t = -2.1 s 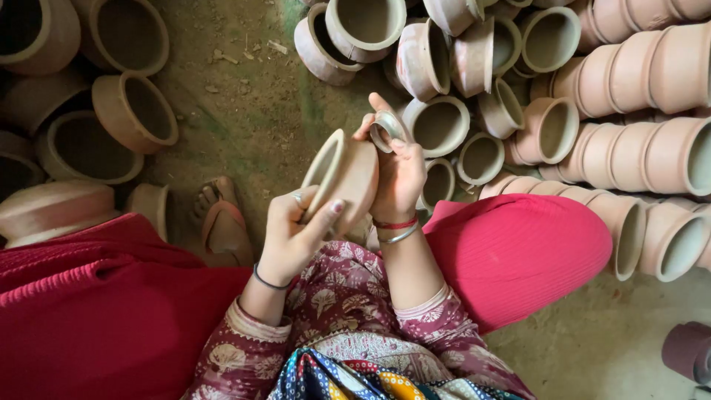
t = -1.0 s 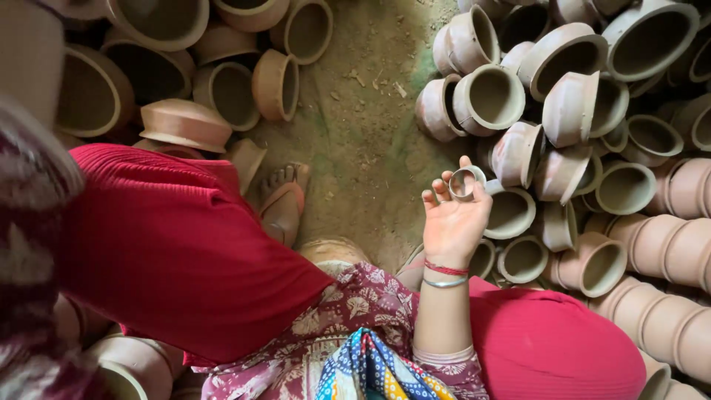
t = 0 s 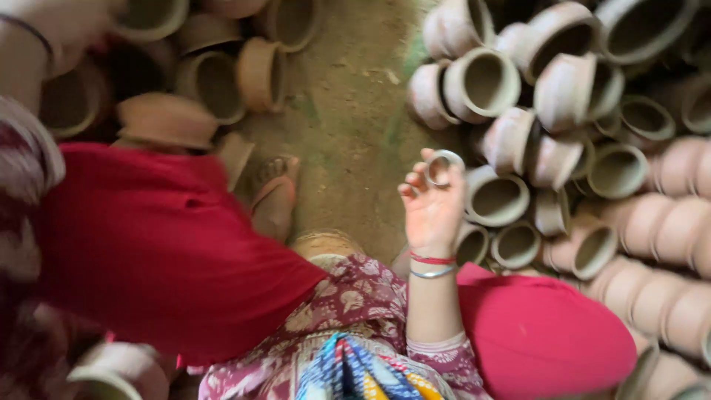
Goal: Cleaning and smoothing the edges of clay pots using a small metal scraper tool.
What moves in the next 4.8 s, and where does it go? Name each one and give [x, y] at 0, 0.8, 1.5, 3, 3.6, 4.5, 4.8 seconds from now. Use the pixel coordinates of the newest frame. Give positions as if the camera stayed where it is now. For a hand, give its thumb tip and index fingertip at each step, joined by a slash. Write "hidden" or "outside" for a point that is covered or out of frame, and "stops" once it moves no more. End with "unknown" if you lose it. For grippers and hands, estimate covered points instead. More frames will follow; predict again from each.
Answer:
metal ring scraper: [443, 169] [453, 173] [461, 166] [468, 166] [435, 179] [427, 178] [484, 169]
small clay pot: [482, 84] [482, 84] [488, 62] [445, 156] [423, 176] [418, 188] [450, 136]
left hand: [104, 71]/[114, 71] [451, 105]/[470, 82] [453, 81]/[469, 73] [381, 153]/[420, 109] [403, 172]/[426, 67] [375, 176]/[405, 145] [390, 154]/[404, 109]
right hand: [456, 167]/[430, 156] [467, 173]/[448, 164] [470, 164]/[455, 155] [461, 166]/[468, 143] [418, 190]/[421, 164] [424, 170]/[428, 154] [450, 173]/[484, 146]

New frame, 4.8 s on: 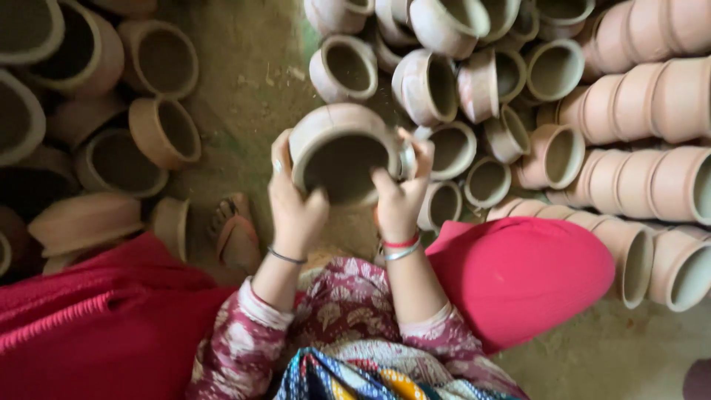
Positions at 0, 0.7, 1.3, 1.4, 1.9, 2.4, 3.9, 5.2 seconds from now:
metal ring scraper: [408, 160] [345, 170] [345, 171] [345, 171] [345, 172] [354, 169] [338, 206] [339, 216]
small clay pot: [344, 157] [338, 229] [342, 159] [365, 169] [331, 207] [336, 215] [297, 190] [318, 193]
left hand: [310, 184]/[300, 139] [317, 192]/[327, 171] [349, 191]/[340, 192] [330, 178]/[329, 191] [325, 188]/[322, 198] [332, 203]/[317, 211] [306, 175]/[306, 209] [278, 158]/[289, 201]
right hand: [379, 174]/[398, 139] [354, 182]/[335, 167] [364, 142]/[347, 129] [334, 147]/[348, 126] [353, 180]/[340, 157] [364, 177]/[343, 153] [314, 209]/[336, 177] [312, 211]/[335, 184]

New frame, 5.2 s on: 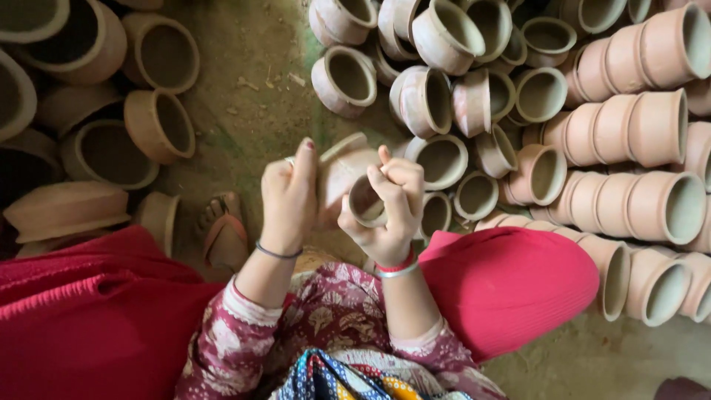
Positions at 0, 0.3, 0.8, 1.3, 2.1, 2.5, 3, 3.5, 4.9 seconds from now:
metal ring scraper: [369, 200] [382, 201] [462, 171] [393, 195] [371, 206] [441, 169] [416, 196] [406, 173] [412, 188]
small clay pot: [347, 178] [344, 178] [388, 187] [360, 178] [341, 173] [359, 173] [356, 191] [347, 184] [346, 192]
left hand: [305, 142]/[311, 186] [289, 142]/[302, 177] [389, 194]/[367, 205] [359, 169]/[343, 206] [293, 142]/[313, 167] [285, 148]/[347, 142] [293, 186]/[345, 164] [365, 221]/[368, 183] [287, 206]/[337, 168]
right hand: [342, 194]/[369, 168] [360, 202]/[375, 177] [450, 175]/[460, 142] [370, 196]/[397, 163] [351, 206]/[372, 179] [456, 190]/[442, 149] [418, 209]/[406, 171] [399, 185]/[390, 154] [419, 182]/[407, 156]

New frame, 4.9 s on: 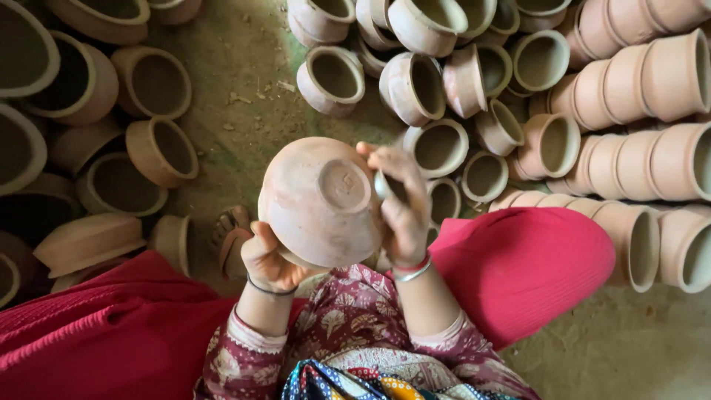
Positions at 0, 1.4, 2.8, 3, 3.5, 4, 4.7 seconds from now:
metal ring scraper: [388, 189] [364, 226] [399, 158] [408, 163] [371, 167] [400, 164] [342, 160]
small clay pot: [322, 202] [316, 200] [347, 223] [346, 221] [356, 232] [340, 226] [22, 163]
left hand: [262, 227]/[315, 178] [326, 251]/[344, 213] [337, 215]/[308, 239] [351, 219]/[337, 227] [326, 235]/[300, 246] [338, 230]/[313, 246] [112, 181]/[96, 169]
right hand: [393, 182]/[378, 157] [346, 227]/[351, 193] [416, 152]/[384, 132] [425, 160]/[398, 135] [400, 158]/[367, 143] [412, 165]/[389, 137] [346, 165]/[347, 129]

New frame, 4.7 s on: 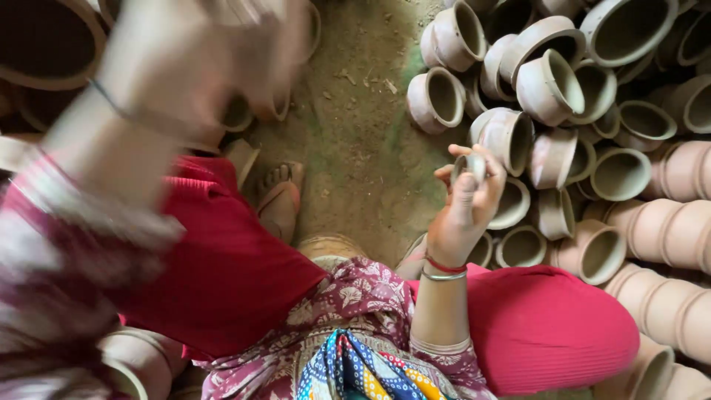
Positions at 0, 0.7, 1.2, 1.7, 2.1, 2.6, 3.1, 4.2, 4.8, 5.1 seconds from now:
metal ring scraper: [468, 172] [445, 173] [437, 176] [412, 183] [512, 186] [538, 199] [479, 193] [529, 202] [495, 191] [491, 205]
small clay pot: [549, 88] [549, 88] [549, 88] [549, 88] [549, 88] [564, 93] [504, 150] [427, 213] [442, 182] [440, 180]
left hand: [310, 97]/[300, 82] [209, 51]/[206, 29] [190, 80]/[193, 54] [275, 8]/outside [470, 129]/[497, 109] [549, 99]/[554, 88] [486, 153]/[479, 140] [422, 176]/[424, 156] [401, 179]/[425, 140] [396, 179]/[415, 135]
right hand: [477, 177]/[479, 149] [437, 180]/[455, 154] [427, 180]/[449, 153] [401, 178]/[420, 159] [502, 184]/[528, 161] [555, 203]/[543, 174] [508, 193]/[493, 184] [571, 219]/[543, 167] [493, 197]/[497, 176] [490, 211]/[497, 192]

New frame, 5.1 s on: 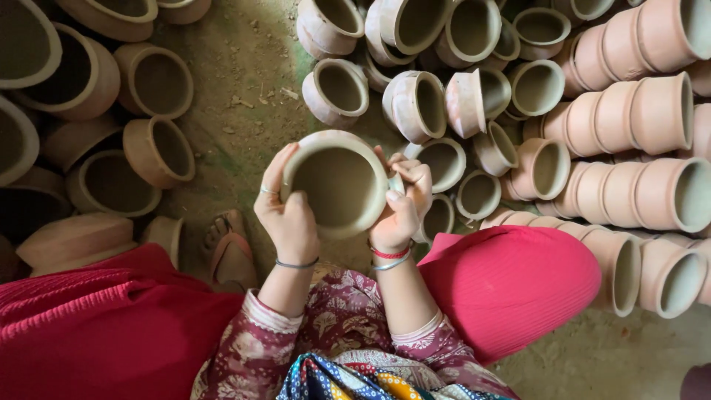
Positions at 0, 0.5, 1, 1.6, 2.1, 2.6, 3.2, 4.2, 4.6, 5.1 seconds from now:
metal ring scraper: [396, 187] [396, 182] [394, 184] [391, 187] [416, 182] [348, 197] [403, 183] hidden hidden [357, 190]
small clay pot: [334, 183] [341, 194] [323, 253] [329, 197] [357, 186] [323, 231] [348, 188] [337, 233] [350, 173] [335, 191]
left hand: [299, 196]/[295, 148] [297, 201]/[317, 155] [322, 228]/[323, 150] [311, 187]/[275, 128] [318, 206]/[310, 146] [304, 199]/[307, 176] [321, 213]/[301, 160] [324, 205]/[337, 169] [334, 188]/[341, 197] [323, 181]/[327, 187]
right hand: [395, 194]/[397, 171] [395, 190]/[397, 165] [340, 231]/[332, 204] [363, 190]/[378, 171] [416, 184]/[420, 161] [337, 210]/[332, 188] [389, 189]/[407, 160] [369, 203]/[335, 185] [393, 168]/[378, 142] [335, 194]/[354, 160]

